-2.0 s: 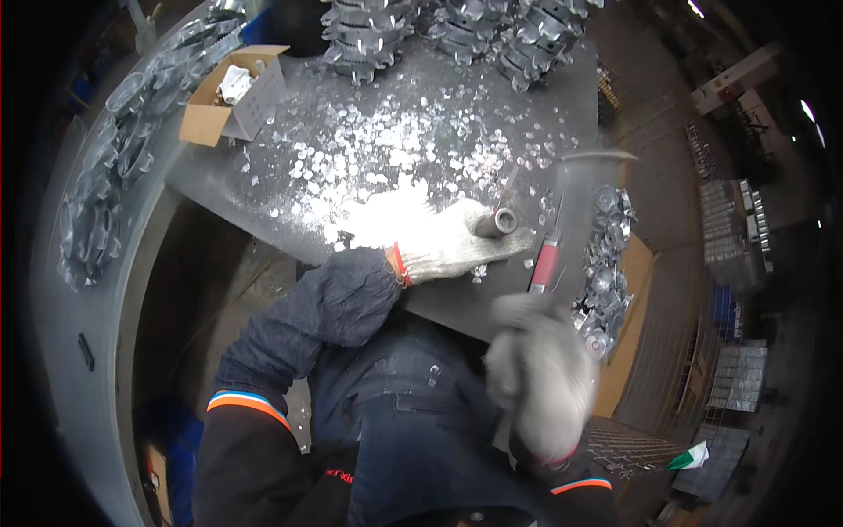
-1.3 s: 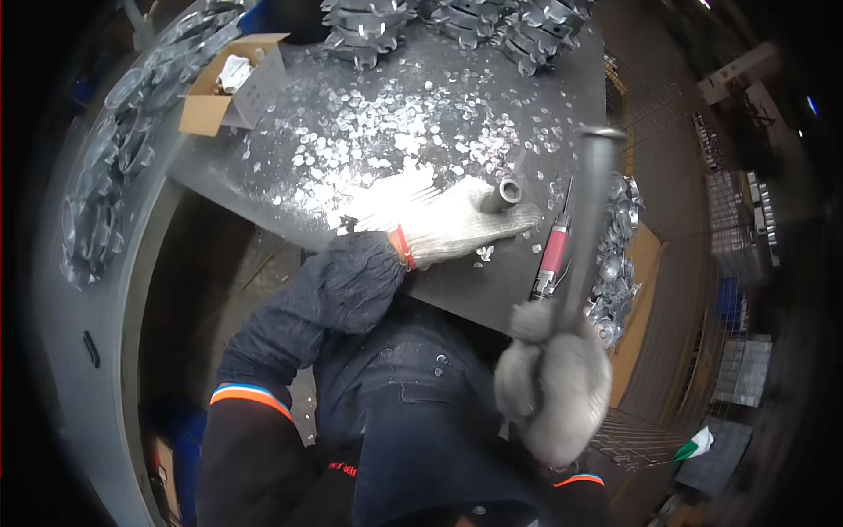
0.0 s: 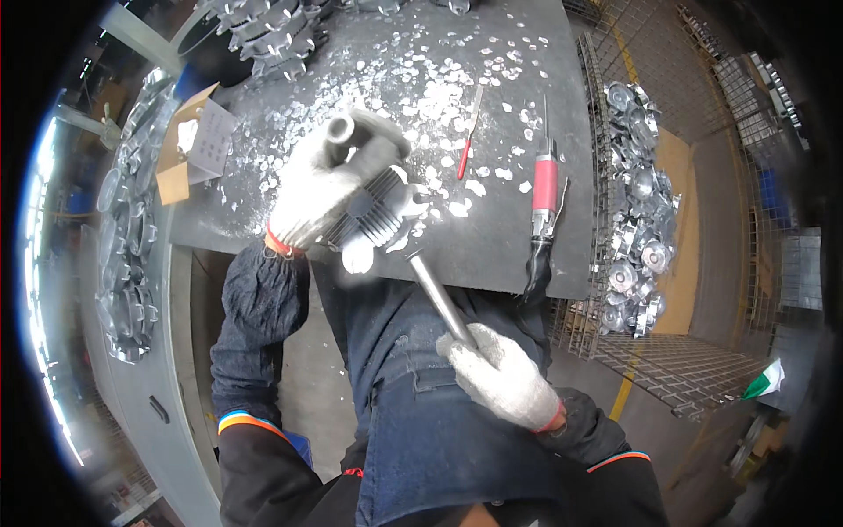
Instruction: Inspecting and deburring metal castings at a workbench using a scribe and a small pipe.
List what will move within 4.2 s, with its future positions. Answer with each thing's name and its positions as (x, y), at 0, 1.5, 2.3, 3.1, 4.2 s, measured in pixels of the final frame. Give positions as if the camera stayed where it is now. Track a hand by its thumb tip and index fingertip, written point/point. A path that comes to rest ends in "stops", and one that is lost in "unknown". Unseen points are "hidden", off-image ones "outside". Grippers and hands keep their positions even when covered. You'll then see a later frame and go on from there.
short hollow steel pipe punch: (337, 140) (374, 145) (473, 193) (364, 135) (394, 138)
long steel rod with flared end: (443, 306) (515, 240) hidden (561, 247) (572, 230)
round finned aluminium casting: (373, 211) (363, 193) stops
left hand: (392, 143)/(397, 137) (417, 132)/(411, 176) (498, 204)/(486, 217) (412, 130)/(418, 178) (435, 147)/(437, 182)
right hand: (452, 353)/(444, 354) (504, 290)/(490, 286) (755, 456)/(714, 463) (548, 335)/(513, 319) (522, 339)/(504, 292)

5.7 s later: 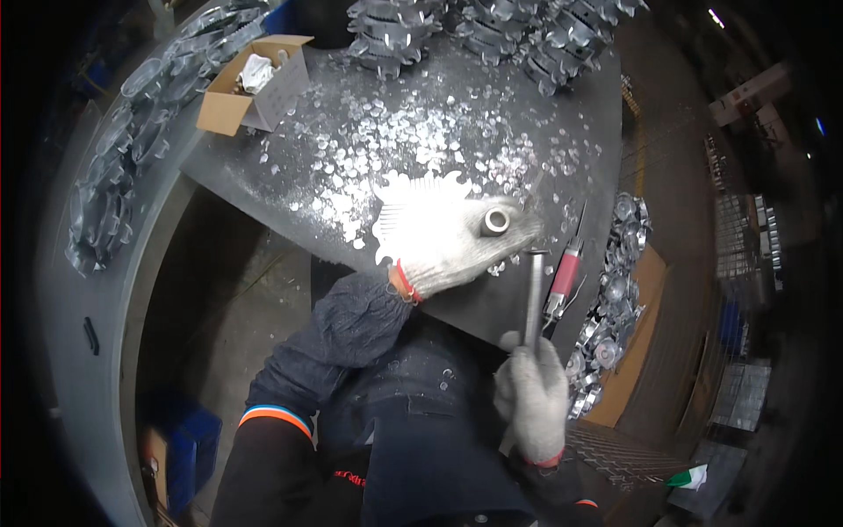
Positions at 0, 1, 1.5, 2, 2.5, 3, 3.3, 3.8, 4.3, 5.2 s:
short hollow steel pipe punch: (494, 223) (352, 176) (440, 76) (436, 157) (409, 265) (408, 286) (389, 285) (391, 316) (432, 301) (334, 265)
long steel rod with flared end: (535, 308) (520, 261) (498, 250) (503, 258) stops
round finned aluminium casting: (421, 221) (401, 228) (452, 78) (468, 77) stops
round finned aluminium casting: hidden hidden hidden hidden hidden hidden hidden (578, 341) (620, 312) (407, 264)
left hand: (526, 235)/(518, 236) (374, 182)/(365, 177) (453, 84)/(446, 76) (440, 165)/(443, 151) (429, 257)/(429, 242) (422, 270)/(419, 255) (397, 277)/(399, 253) (396, 301)/(405, 279) (445, 285)/(447, 275) (365, 257)/(354, 248)
right hand: (519, 352)/(507, 342) (492, 321)/(522, 289) (483, 315)/(499, 293) (482, 322)/(505, 298) (590, 338)/(594, 335) (531, 373)/(527, 378) (547, 334)/(544, 342) (561, 337)/(561, 340) (620, 336)/(618, 336) (502, 287)/(518, 275)

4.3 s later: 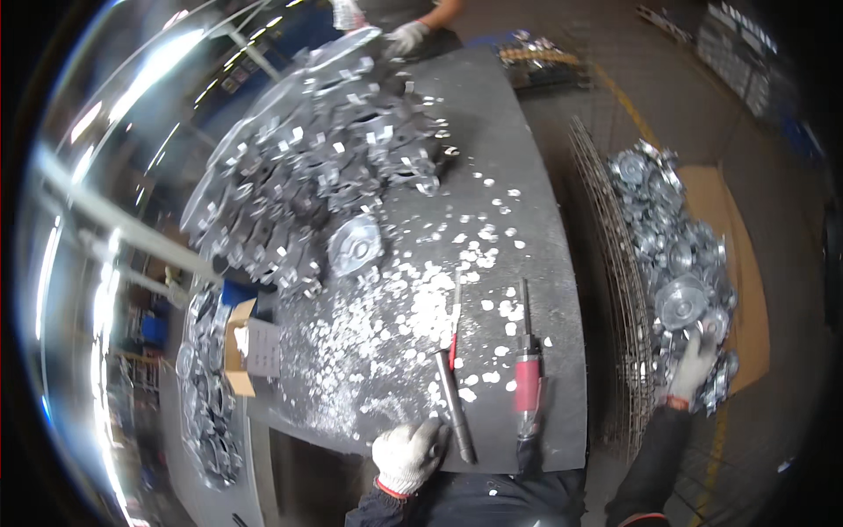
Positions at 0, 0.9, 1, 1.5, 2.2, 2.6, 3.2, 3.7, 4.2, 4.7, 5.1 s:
short hollow steel pipe punch: (432, 451) (354, 449) (359, 445) (364, 441) (374, 410) (374, 410) (373, 414) (370, 412) stops
round finned aluminium casting: (686, 306) (399, 433) (403, 432) stops
thin red-handled file: (456, 323) (456, 323) (456, 323) (456, 323) (489, 355) (493, 404) (492, 455) (489, 424) (514, 409) (509, 418) (508, 426)
left hand: (443, 431)/(436, 426) (365, 441)/(365, 432) (371, 439)/(371, 429) (373, 435)/(371, 423) (383, 408)/(377, 399) (384, 408)/(376, 399) (385, 409)/(377, 402) (380, 407)/(376, 402) stops
right hand: (698, 333)/(699, 330) (455, 434)/(466, 418) (474, 426)/(478, 414) (482, 333)/(462, 319) (511, 348)/(491, 341) (518, 400)/(499, 398) (514, 471)/(498, 462) (509, 421)/(501, 405) (503, 400)/(510, 383) (499, 399)/(514, 381) (489, 398)/(507, 388)

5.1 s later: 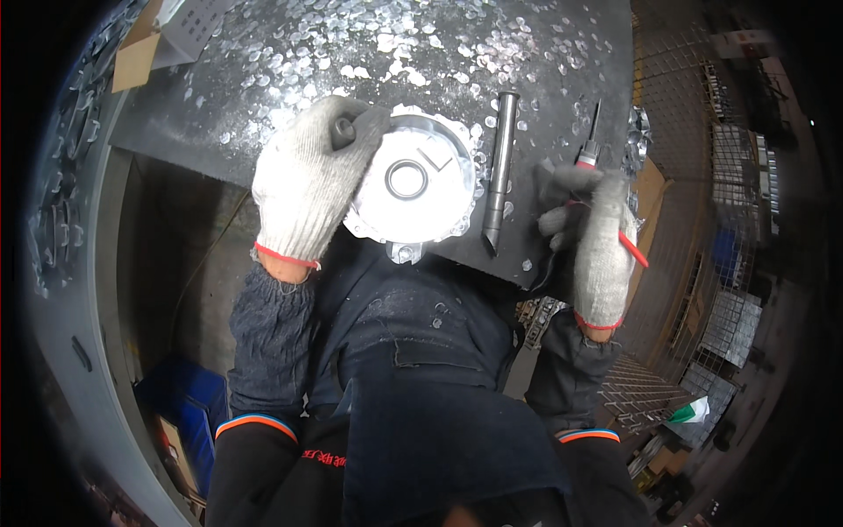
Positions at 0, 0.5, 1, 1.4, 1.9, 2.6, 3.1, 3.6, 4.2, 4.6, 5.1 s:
short hollow steel pipe punch: (342, 130) (344, 129) (345, 129) (341, 129) (353, 127) stops
thin red-handled file: (601, 216) (603, 226) (610, 239) (508, 218) (483, 194) (488, 189) (485, 189) (489, 186) (484, 193) (494, 190) (506, 199)
right hand: (608, 173)/(570, 176) (647, 200)/(592, 163) (672, 210)/(592, 189) (505, 162)/(454, 189) (456, 128)/(435, 168) (447, 124)/(444, 162) (443, 132)/(439, 171) (466, 126)/(450, 159) (449, 152)/(443, 157) (461, 149)/(458, 147) (478, 151)/(472, 154)

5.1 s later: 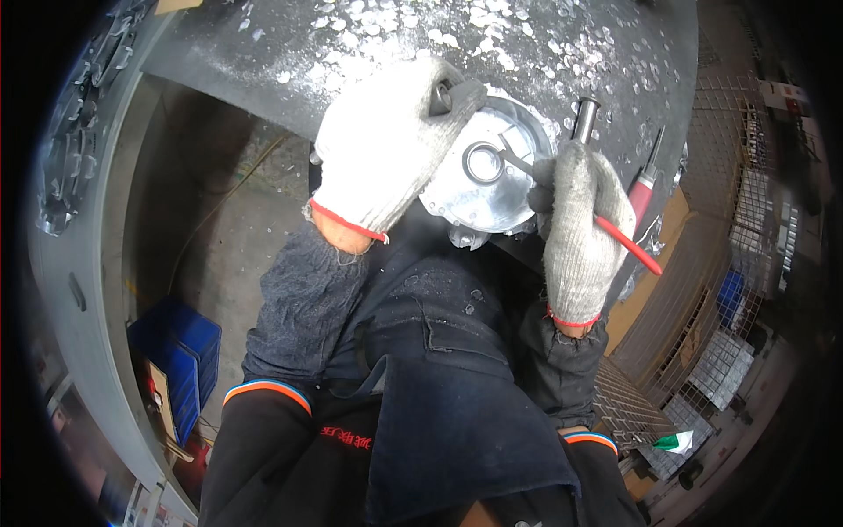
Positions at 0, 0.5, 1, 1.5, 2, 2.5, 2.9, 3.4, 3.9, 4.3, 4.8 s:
thin red-handled file: (580, 207) (581, 215) (550, 215) (554, 213) (558, 209) (561, 203) (564, 206) (567, 198) (573, 206) (590, 203) (600, 169)
right hand: (566, 154)/(553, 153) (583, 167)/(562, 173) (515, 176)/(515, 177) (535, 167)/(523, 171) (544, 155)/(525, 167) (545, 151)/(525, 168) (539, 156)/(525, 169) (538, 161)/(528, 162) (533, 171)/(527, 173) (545, 177)/(544, 181) (576, 144)/(554, 144)

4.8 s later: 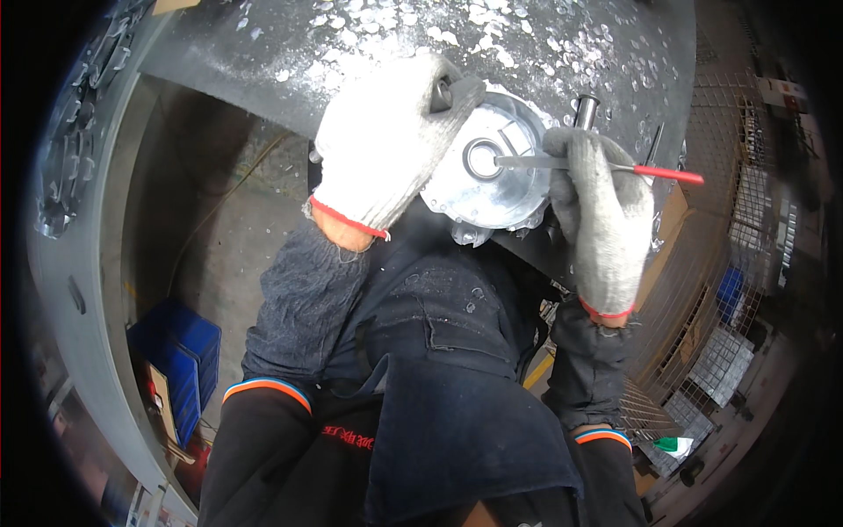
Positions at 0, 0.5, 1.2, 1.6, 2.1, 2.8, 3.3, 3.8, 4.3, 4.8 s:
short hollow steel pipe punch: (441, 92) (444, 95) (443, 95) (433, 98) (425, 86) (459, 230) (601, 89) (605, 70) (602, 35) (604, 75)
long steel rod with flared end: (585, 116) (585, 116) (585, 116) (585, 116) (585, 116) (648, 211) (632, 205) (628, 202) (629, 204) (746, 211)
round finned aluminium casting: (483, 159) (485, 159) (484, 160) (479, 161) (474, 144) (514, 140) stops
thin red-handled file: (601, 166) (580, 158) (593, 144) (648, 166) (625, 114) (631, 145) stops
left hand: (472, 101)/(452, 83) (479, 102)/(458, 84) (477, 103)/(454, 87) (463, 105)/(449, 82) (460, 99)/(440, 80) (479, 233)/(490, 213) outside (654, 50)/(635, 16) (644, 64)/(622, 68) (639, 112)/(622, 114)
right hand: (577, 141)/(554, 141) (544, 148)/(529, 156) (562, 127)/(551, 122) (607, 135)/(602, 112) (618, 162)/(637, 130) (594, 218)/(572, 193) (580, 217)/(569, 181) (574, 218)/(570, 181) (576, 218)/(568, 182) (646, 232)/(635, 193)

